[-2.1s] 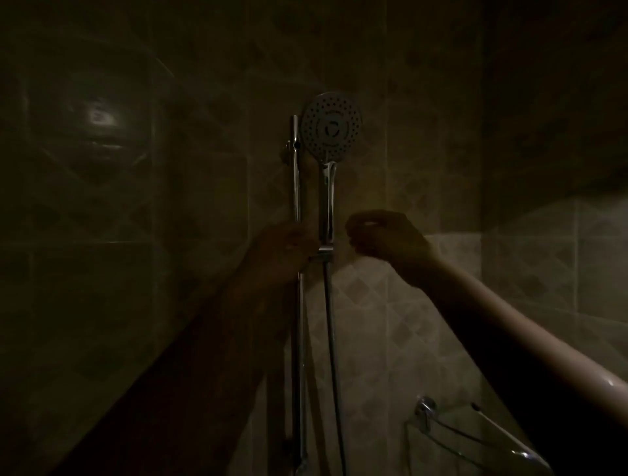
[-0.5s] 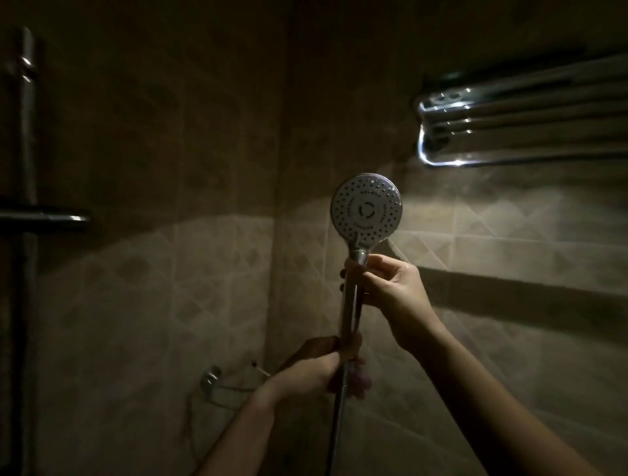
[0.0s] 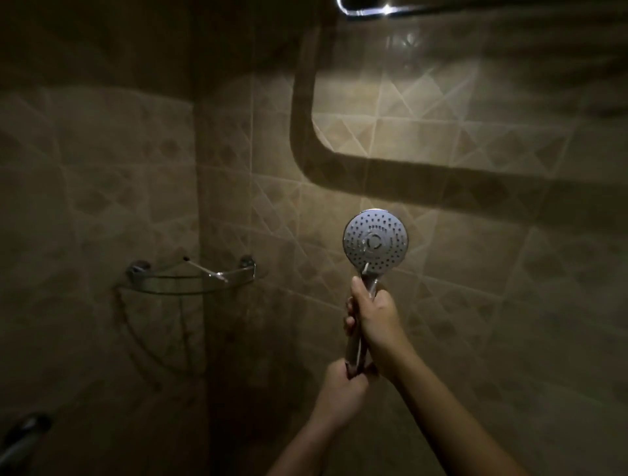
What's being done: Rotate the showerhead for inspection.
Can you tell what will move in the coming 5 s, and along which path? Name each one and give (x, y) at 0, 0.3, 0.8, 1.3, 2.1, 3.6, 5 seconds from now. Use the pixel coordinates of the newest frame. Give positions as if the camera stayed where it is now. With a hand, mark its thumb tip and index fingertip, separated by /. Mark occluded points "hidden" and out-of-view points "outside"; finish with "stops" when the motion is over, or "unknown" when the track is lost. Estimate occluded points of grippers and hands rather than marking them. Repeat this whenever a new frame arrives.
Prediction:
chrome handheld showerhead: (373, 257) (396, 300) (395, 318) (386, 323) (379, 309) (380, 314) (385, 308)
metal shower hose: (278, 388) (300, 445) outside outside outside stops
left hand: (376, 371)/(377, 379) (392, 419)/(397, 419) (393, 426)/(386, 425) (392, 426)/(387, 424) (385, 402)/(380, 402) (386, 405)/(380, 406) (384, 397)/(376, 398)
right hand: (354, 280)/(350, 297) (369, 306)/(373, 331) (356, 340)/(370, 353) (360, 354)/(375, 368) (366, 347)/(367, 338) (365, 342)/(373, 351) (368, 336)/(369, 327)

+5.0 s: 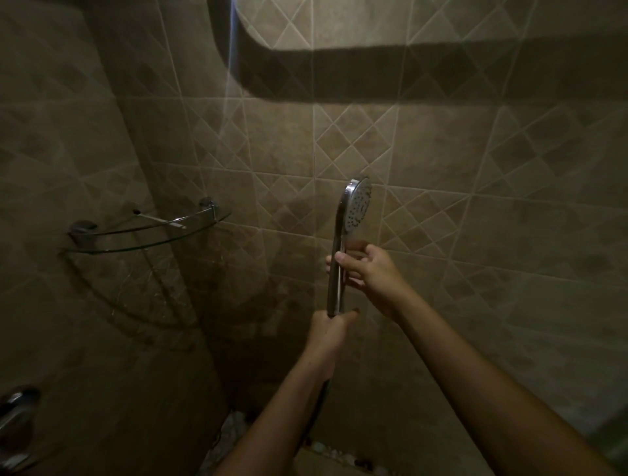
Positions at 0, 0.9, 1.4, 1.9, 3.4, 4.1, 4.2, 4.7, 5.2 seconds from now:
chrome handheld showerhead: (347, 223) (338, 223) (336, 221) (334, 216) (342, 224) (359, 226) (361, 226) (349, 223) (334, 225)
right hand: (336, 256)/(337, 248) (334, 258)/(335, 261) (325, 261)/(335, 246) (327, 259)/(335, 248) (335, 261)/(340, 256) (337, 266)/(341, 258) (337, 262)/(337, 254) (331, 262)/(341, 261) (329, 266)/(333, 261)

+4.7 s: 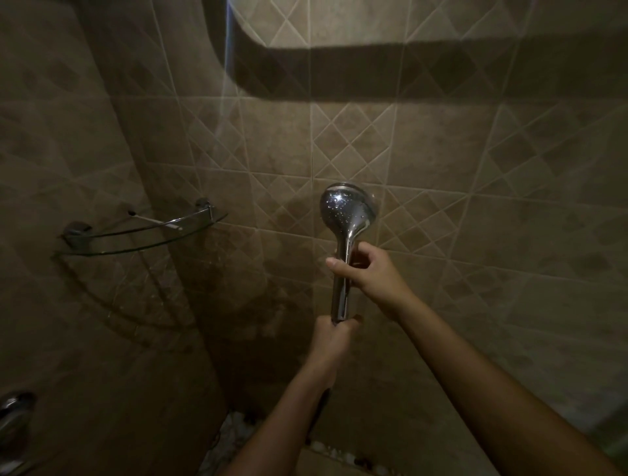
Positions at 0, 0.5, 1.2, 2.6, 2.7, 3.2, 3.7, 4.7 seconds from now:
chrome handheld showerhead: (347, 224) (332, 226) (359, 216) (313, 398) (312, 423) outside (317, 472) (303, 298)
metal shower hose: (320, 410) (318, 416) (307, 416) outside outside outside outside outside
left hand: (360, 317)/(352, 319) (357, 318)/(356, 321) (357, 328)/(362, 336) (283, 467)/outside outside outside outside (326, 359)/(324, 357)
right hand: (330, 264)/(340, 262) (327, 267)/(331, 262) (348, 257)/(339, 247) (314, 423)/(312, 423) (312, 446)/(309, 446) outside outside (309, 323)/(304, 320)

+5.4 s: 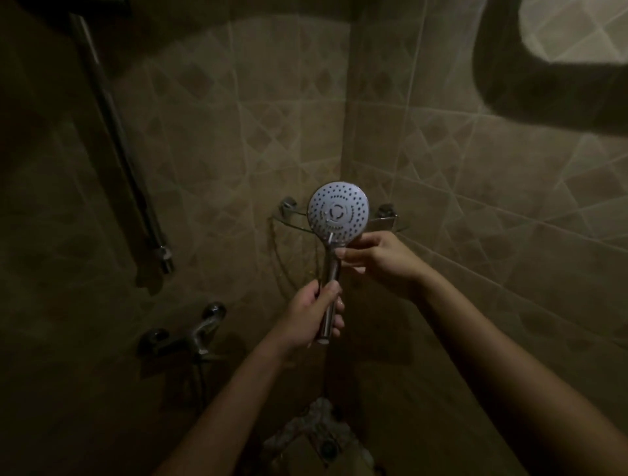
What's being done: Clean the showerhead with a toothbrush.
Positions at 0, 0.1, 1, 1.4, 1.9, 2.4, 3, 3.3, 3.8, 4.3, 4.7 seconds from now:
chrome handheld showerhead: (336, 231) (318, 222) (278, 211) (303, 215) (373, 254) (485, 368) (475, 415) (460, 417) (449, 419) stops
white toothbrush: hidden hidden (340, 206) (365, 184) (455, 208) (528, 343) (489, 427) (465, 432) (452, 436) (454, 439) (465, 434)
left hand: (337, 285)/(341, 296) (317, 273)/(322, 282) (277, 242)/(281, 248) (301, 246)/(303, 253) (368, 289)/(374, 297) (475, 416)/(476, 437) (459, 456)/outside (439, 458)/outside (428, 460)/outside (427, 466)/outside (428, 464)/outside
right hand: (344, 258)/(337, 254) (332, 249)/(323, 248) (343, 209)/(345, 212) (355, 193)/(352, 195) (437, 209)/(421, 224) (558, 357)/(542, 392) (509, 444)/outside (483, 441)/outside (470, 440)/outside (472, 447)/outside (478, 439)/(492, 473)

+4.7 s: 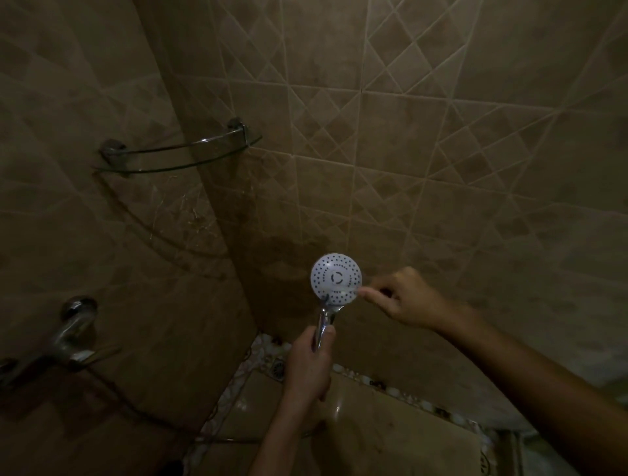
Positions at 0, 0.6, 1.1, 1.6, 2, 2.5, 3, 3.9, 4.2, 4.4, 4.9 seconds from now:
chrome handheld showerhead: (335, 288) (338, 278) (334, 282) (337, 281) (340, 280) (335, 282) (336, 277) stops
white toothbrush: (351, 291) (356, 282) (350, 294) (367, 260) (377, 253) (369, 273) (372, 279) (380, 251) (387, 240) (369, 271) (374, 239)
left hand: (330, 327)/(328, 347) (334, 318)/(331, 341) (329, 319)/(329, 341) (333, 317)/(332, 339) (337, 317)/(334, 339) (332, 317)/(332, 340) (335, 316)/(334, 337) (329, 309)/(331, 331) stops
right hand: (358, 287)/(373, 306) (364, 279)/(377, 297) (361, 292)/(381, 310) (376, 263)/(389, 284) (387, 257)/(391, 279) (380, 273)/(393, 294) (382, 280)/(394, 298) (392, 258)/(402, 283) (396, 248)/(401, 271) (379, 273)/(396, 295) (384, 246)/(393, 267)

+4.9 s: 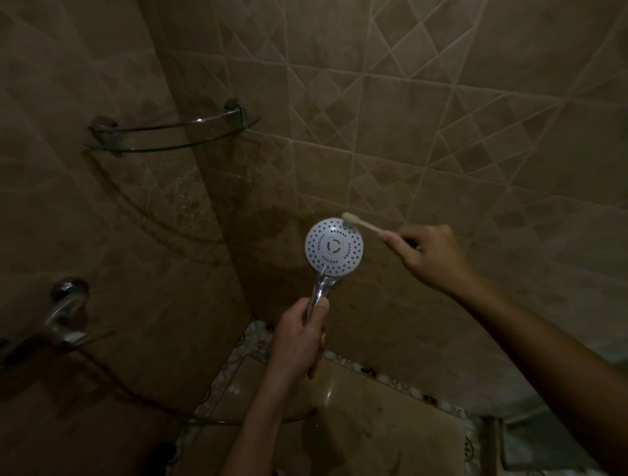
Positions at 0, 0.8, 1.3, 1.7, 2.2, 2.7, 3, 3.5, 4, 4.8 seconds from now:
chrome handheld showerhead: (331, 260) (332, 258) (323, 261) (307, 263) (269, 255) (255, 249) (248, 247) (248, 244) (227, 242) (154, 203)
white toothbrush: (371, 227) (347, 265) (346, 225) (307, 255) (291, 222) (273, 240) (276, 241) (272, 258) (251, 242) (168, 98)
left hand: (325, 299)/(322, 321) (325, 300)/(320, 324) (319, 300)/(315, 323) (300, 299)/(294, 323) (265, 293)/(262, 315) (249, 287)/(245, 308) (245, 282)/(243, 303) (244, 282)/(250, 303) (227, 279)/(226, 301) (155, 239)/(156, 256)
right hand: (381, 233)/(389, 255) (357, 265)/(374, 285) (355, 230)/(363, 252) (319, 255)/(330, 270) (299, 227)/(310, 246) (282, 240)/(297, 259) (283, 242)/(295, 259) (283, 254)/(296, 270) (263, 240)/(276, 255) (192, 110)/(188, 118)

